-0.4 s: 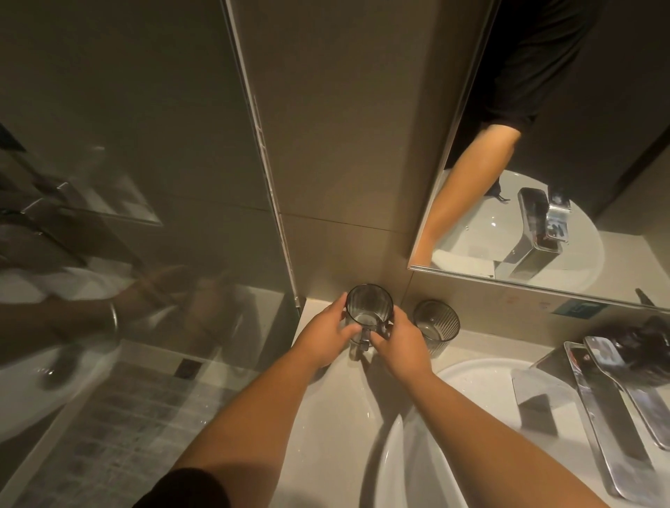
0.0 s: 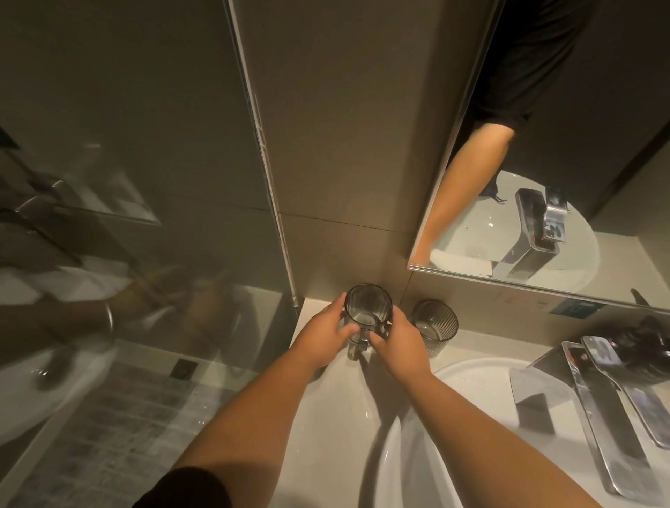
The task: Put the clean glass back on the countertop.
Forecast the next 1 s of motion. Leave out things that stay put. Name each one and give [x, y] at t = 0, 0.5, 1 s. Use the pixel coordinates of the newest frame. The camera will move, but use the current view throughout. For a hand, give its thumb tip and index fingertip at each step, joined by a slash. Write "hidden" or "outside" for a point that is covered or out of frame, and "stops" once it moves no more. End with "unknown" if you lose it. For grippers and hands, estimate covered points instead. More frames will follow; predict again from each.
left hand: [354, 326]/[353, 292] [354, 325]/[354, 292] [349, 324]/[334, 291]

